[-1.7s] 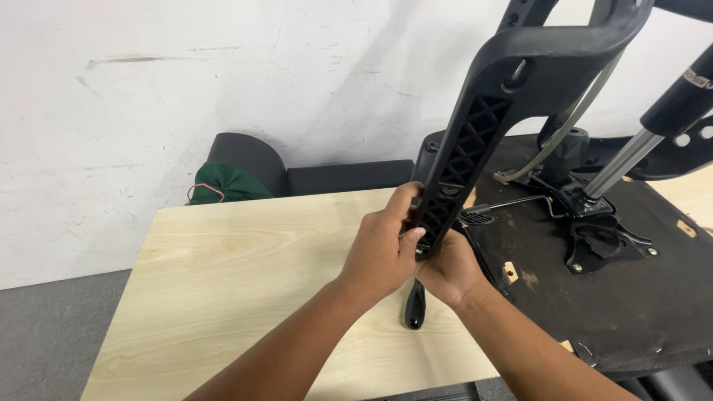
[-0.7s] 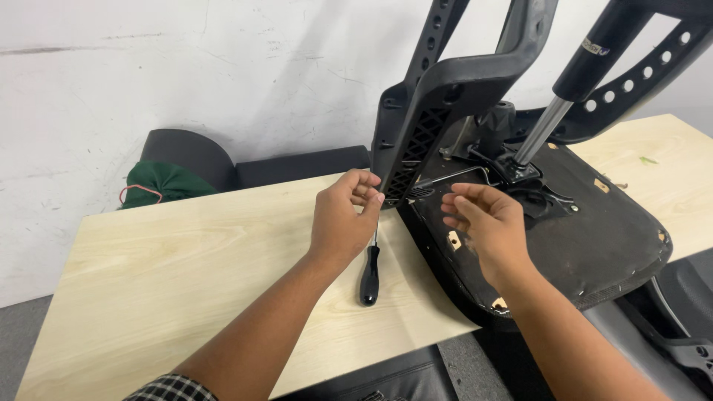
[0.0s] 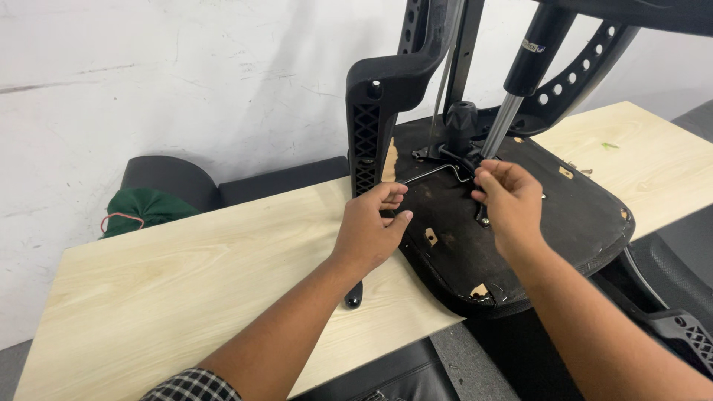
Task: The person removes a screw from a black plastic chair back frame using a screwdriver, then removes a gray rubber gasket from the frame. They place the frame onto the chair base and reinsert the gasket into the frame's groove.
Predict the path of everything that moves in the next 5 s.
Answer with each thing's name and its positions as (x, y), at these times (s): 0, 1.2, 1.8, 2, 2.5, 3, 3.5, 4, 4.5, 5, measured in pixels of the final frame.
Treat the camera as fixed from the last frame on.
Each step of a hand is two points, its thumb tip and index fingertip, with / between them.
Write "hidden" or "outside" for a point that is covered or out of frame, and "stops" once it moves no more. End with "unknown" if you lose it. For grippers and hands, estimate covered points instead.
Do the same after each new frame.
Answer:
black loop armrest frame with gray trim: (570, 78) (583, 57) (591, 68) (601, 64) (606, 72) (608, 63) (609, 71) (603, 83) (604, 80) (579, 70)
black armrest frame with lattice bar: (365, 131) (365, 131) (354, 81) (352, 75) (372, 71) (364, 61) (369, 64) (389, 52) (396, 57) (418, 47)
left hand: (410, 213)/(407, 189) (422, 229)/(417, 221) (423, 233)/(421, 224) (424, 235)/(421, 226) (422, 237)/(418, 231) (421, 241)/(418, 232) (420, 242)/(418, 232) (418, 243)/(418, 233) stops
right hand: (483, 172)/(480, 165) (505, 71)/(524, 65) (503, 66)/(531, 64) (498, 68)/(511, 67) (498, 75)/(519, 68) (496, 70)/(507, 67) (493, 79)/(507, 71) (493, 69)/(521, 63) (495, 78)/(518, 68) (482, 92)/(537, 93)

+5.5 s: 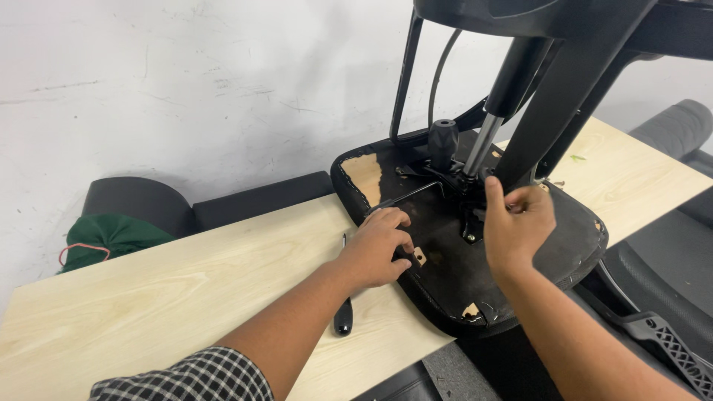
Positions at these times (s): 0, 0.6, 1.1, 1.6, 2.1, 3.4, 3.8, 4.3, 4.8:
black loop armrest frame with gray trim: (557, 100) (550, 82) (524, 83) (451, 93) (386, 97) (368, 100) (340, 90) (162, 149) (105, 260)
black armrest frame with lattice bar: (407, 76) (408, 77) (423, 76) (550, 104) (515, 133) stops
left hand: (408, 267)/(407, 256) (409, 269)/(407, 259) (410, 267)/(412, 255) (424, 245)/(404, 209) (409, 206)/(403, 193) (391, 183)/(378, 172) (369, 147)/(355, 132) (207, 190)/(250, 204) (135, 279)/(166, 276)
right hand: (490, 187)/(508, 201) (490, 148)/(530, 125) (459, 152)/(501, 127) (404, 156)/(461, 107) (388, 182)/(412, 126) (486, 228)/(500, 228) (477, 206)/(490, 208) (398, 236)/(414, 234) (326, 275)/(320, 253)

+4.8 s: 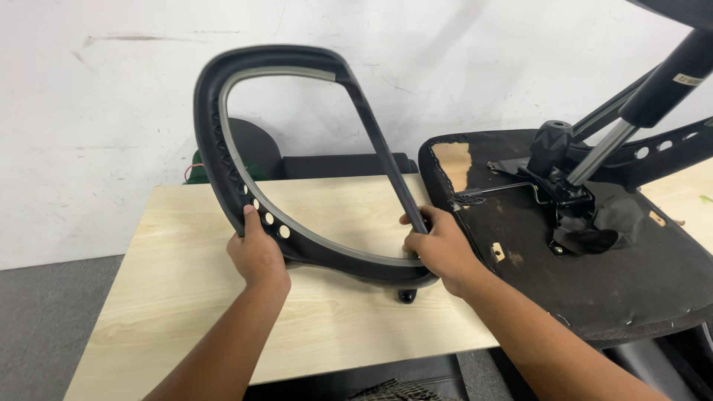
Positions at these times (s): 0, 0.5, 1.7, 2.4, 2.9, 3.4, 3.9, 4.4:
black loop armrest frame with gray trim: (232, 184) (227, 213) (227, 227) (230, 241) (231, 229) stops
black-handled screwdriver: (408, 292) (408, 292) (407, 254) (406, 237) stops
left hand: (247, 206)/(267, 212) (242, 227)/(253, 236) (320, 251)/(308, 260) (354, 295)/(345, 278) (367, 313)/(350, 283) (369, 314)/(345, 283) (366, 314)/(342, 283) (358, 305)/(348, 282)
right hand: (407, 244)/(402, 223) (377, 250)/(382, 230) (430, 271)/(397, 257) (357, 282)/(361, 276) (368, 310)/(371, 283) (370, 309)/(374, 278) (370, 312)/(378, 280) (371, 305)/(380, 273)

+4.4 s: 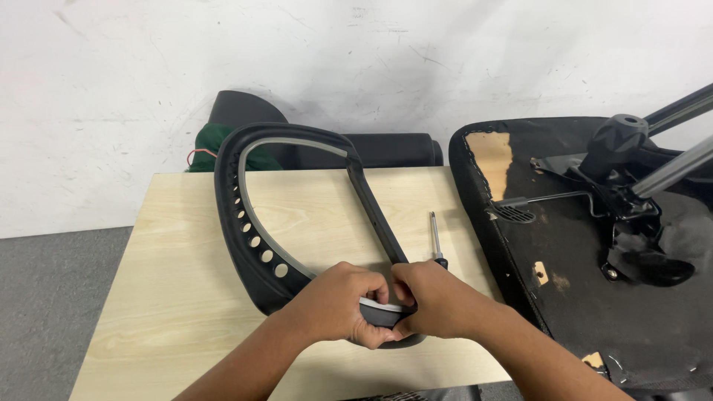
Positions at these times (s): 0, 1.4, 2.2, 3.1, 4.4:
black loop armrest frame with gray trim: (245, 239) (252, 238) (249, 230) (260, 227) (263, 234)
left hand: (387, 344)/(375, 309) (387, 339)/(333, 317) (388, 330)/(335, 308) (395, 320)/(340, 298) (400, 307)/(333, 296)
right hand: (401, 340)/(412, 304) (357, 339)/(386, 310) (356, 329)/(395, 308) (367, 326)/(404, 305) (391, 347)/(414, 316)

